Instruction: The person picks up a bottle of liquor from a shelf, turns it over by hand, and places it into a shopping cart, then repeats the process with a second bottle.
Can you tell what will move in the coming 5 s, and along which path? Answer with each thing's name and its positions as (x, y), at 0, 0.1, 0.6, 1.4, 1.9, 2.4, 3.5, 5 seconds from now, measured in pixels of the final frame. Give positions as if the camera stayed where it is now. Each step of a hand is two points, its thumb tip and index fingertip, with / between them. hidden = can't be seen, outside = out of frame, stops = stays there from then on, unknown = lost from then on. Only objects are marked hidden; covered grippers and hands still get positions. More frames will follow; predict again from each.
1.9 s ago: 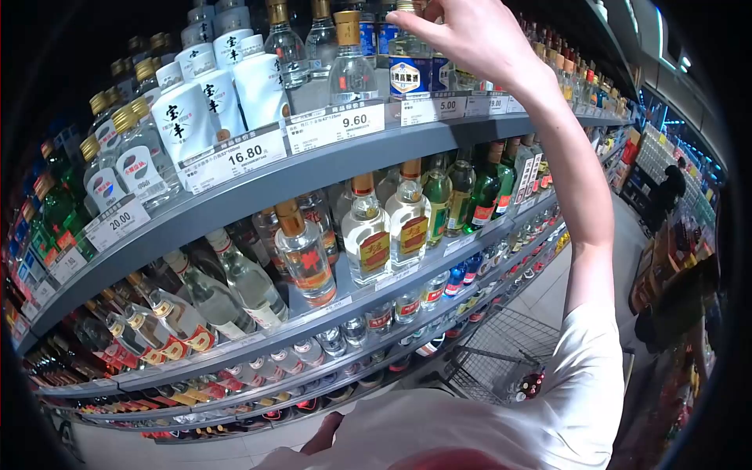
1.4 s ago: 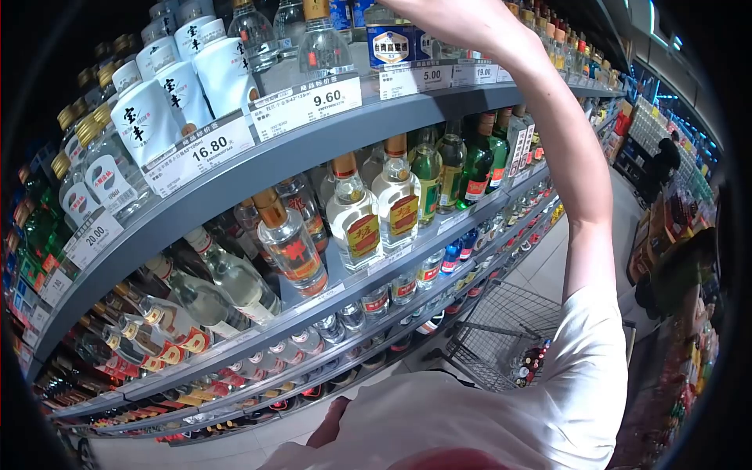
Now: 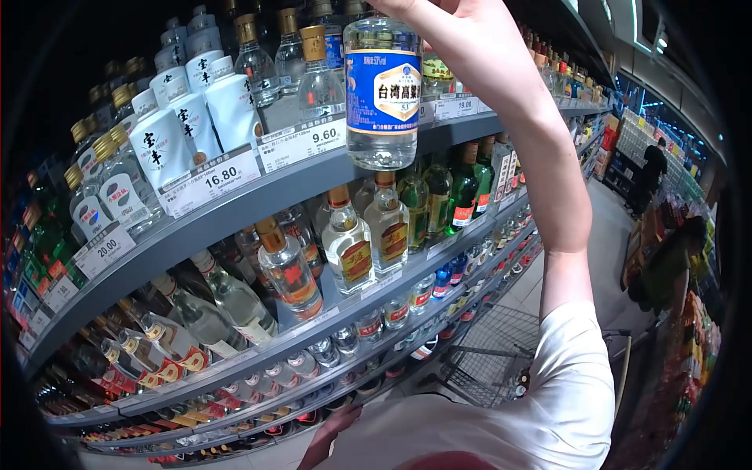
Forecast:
small clear liquor bottle with blue label and gold cap: (383, 85) (377, 103) (372, 165) (618, 230) (634, 249) (617, 271) (573, 283) (520, 370)
left hand: (360, 410)/(361, 405) (363, 408)/(363, 402) (393, 401)/(402, 347) (534, 283)/(526, 201) (583, 275)/(586, 241) (589, 298)/(595, 262) (557, 317)/(572, 273) (528, 410)/(519, 372)
right hand: outside outside outside (641, 101)/(620, 68) (656, 162)/(643, 129) (642, 190)/(626, 164) (608, 213)/(594, 187) (550, 325)/(520, 318)

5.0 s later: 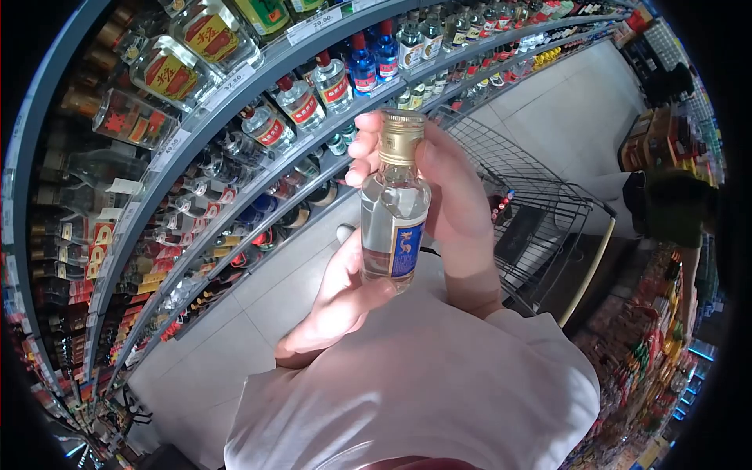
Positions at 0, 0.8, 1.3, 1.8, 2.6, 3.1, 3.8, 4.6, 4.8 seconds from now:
small clear liquor bottle with blue label and gold cap: (395, 211) (405, 209) (411, 198) (388, 175) (305, 103) (264, 110) (291, 106) (366, 86) (373, 81)
left hand: (387, 290)/(393, 215) (393, 266)/(374, 198) (390, 260)/(383, 189) (366, 230)/(359, 173) (295, 157)/(292, 108) (260, 157)/(256, 112) (282, 148)/(279, 110) (354, 131)/(345, 84) (358, 129)/(348, 83)
right hand: (419, 142)/(362, 118) (438, 128)/(387, 89) (427, 128)/(386, 103) (395, 104)/(364, 82) (301, 44)/(289, 35) (255, 58)/(254, 44) (281, 53)/(279, 38) (366, 29)/(352, 17) (375, 27)/(358, 13)

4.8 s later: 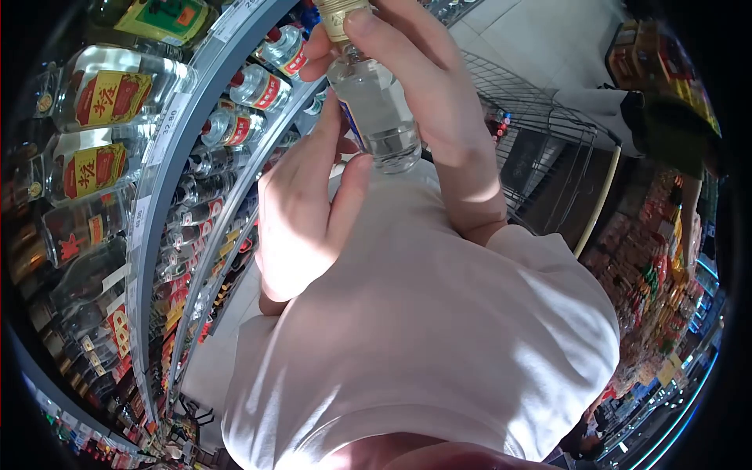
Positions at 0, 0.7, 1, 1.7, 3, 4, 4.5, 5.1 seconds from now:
small clear liquor bottle with blue label and gold cap: (372, 94) (404, 81) (423, 75) (444, 62) (442, 39) (428, 110) (484, 111) (484, 124)
left hand: (362, 159)/(331, 96) (375, 144)/(353, 69) (403, 128)/(378, 57) (425, 109)/(406, 36) (431, 81)/(407, 22) (405, 99)/(414, 112) (393, 130)/(385, 129) (346, 221)/(342, 223)
right hand: (360, 10)/outside outside outside outside outside (474, 95)/(469, 86) (501, 111)/(504, 112) (493, 116)/(497, 114)

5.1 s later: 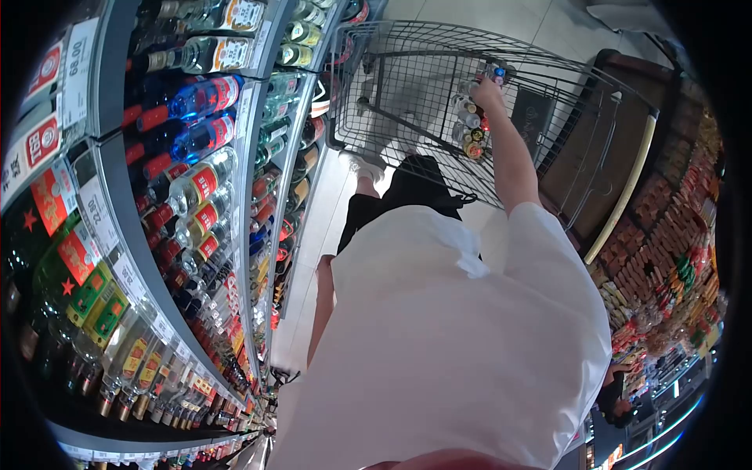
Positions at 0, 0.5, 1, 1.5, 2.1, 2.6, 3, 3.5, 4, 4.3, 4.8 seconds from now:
wire shopping cart: (472, 117) (472, 117) (472, 117) (472, 117) (471, 139) (467, 155) (467, 154) (476, 138) (490, 116) (495, 101) (507, 88)
left hand: (335, 258)/(334, 256) (335, 260)/(331, 259) (329, 255)/(327, 254) (332, 242)/(329, 240) (313, 230)/(312, 228) (319, 228)/(316, 224) (317, 227)/(316, 224) (319, 223)/(316, 220) (326, 207)/(323, 205) (326, 195)/(323, 193) (330, 189)/(327, 186)
right hand: (474, 88)/(481, 80) (475, 92)/(479, 92) (474, 96)/(477, 94) (480, 119)/(490, 117) (453, 194)/(467, 187) (449, 211)/(457, 205) (446, 204)/(460, 201) (455, 193)/(467, 191) (465, 184)/(475, 174) (472, 169)/(479, 162) (480, 159)/(486, 150)

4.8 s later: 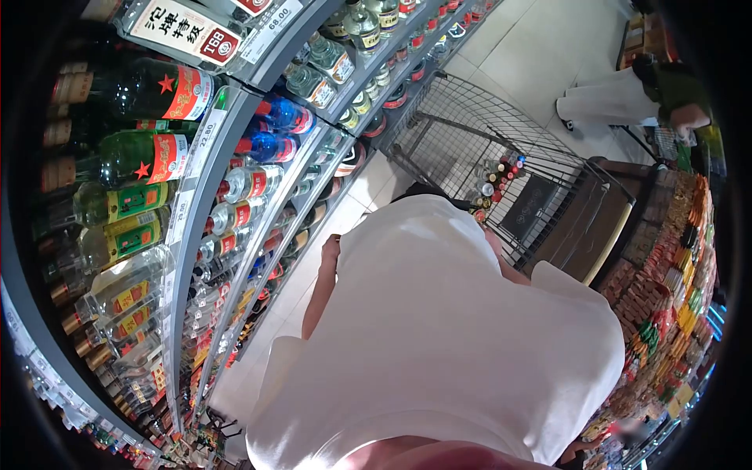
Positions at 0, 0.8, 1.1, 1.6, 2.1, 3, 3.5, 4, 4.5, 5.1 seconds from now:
wire shopping cart: (503, 182) (508, 178) (504, 183) (489, 175) (475, 180) (477, 193) (481, 193) (488, 197) (487, 196) (478, 199)
left hand: (342, 237)/(339, 235) (347, 240)/(348, 236) (342, 244)/(342, 242) (337, 253)/(335, 251) (324, 258)/(319, 253) (322, 248)/(321, 247) (340, 248)/(340, 245) (409, 204)/(409, 187) (415, 216)/(421, 197) (415, 226)/(417, 211)
right hand: (471, 236)/(477, 231) (476, 227)/(481, 219) (476, 234)/(481, 227) (472, 226)/(476, 223) (434, 180)/(443, 174) (461, 240)/(466, 238) (462, 240)/(467, 231) (466, 245)/(464, 233) (461, 243)/(465, 238) (464, 248)/(464, 239)

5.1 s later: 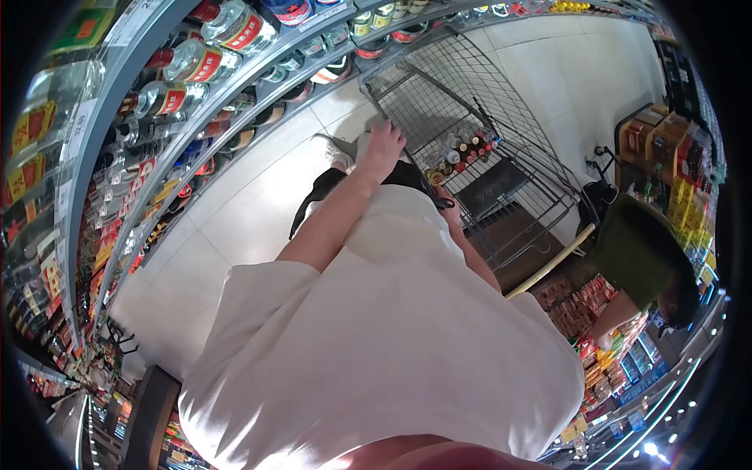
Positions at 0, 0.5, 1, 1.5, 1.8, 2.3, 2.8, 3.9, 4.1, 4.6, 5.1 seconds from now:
wire shopping cart: (469, 153) (464, 158) (457, 159) (452, 163) (454, 161) (460, 155) hidden hidden hidden hidden (486, 135)
left hand: (390, 153)/(398, 139) (381, 168)/(391, 149) (376, 176)/(391, 149) (378, 172)/(392, 148) (380, 168)/(396, 143) (390, 155)/(402, 132) (465, 115)/(473, 105) unknown

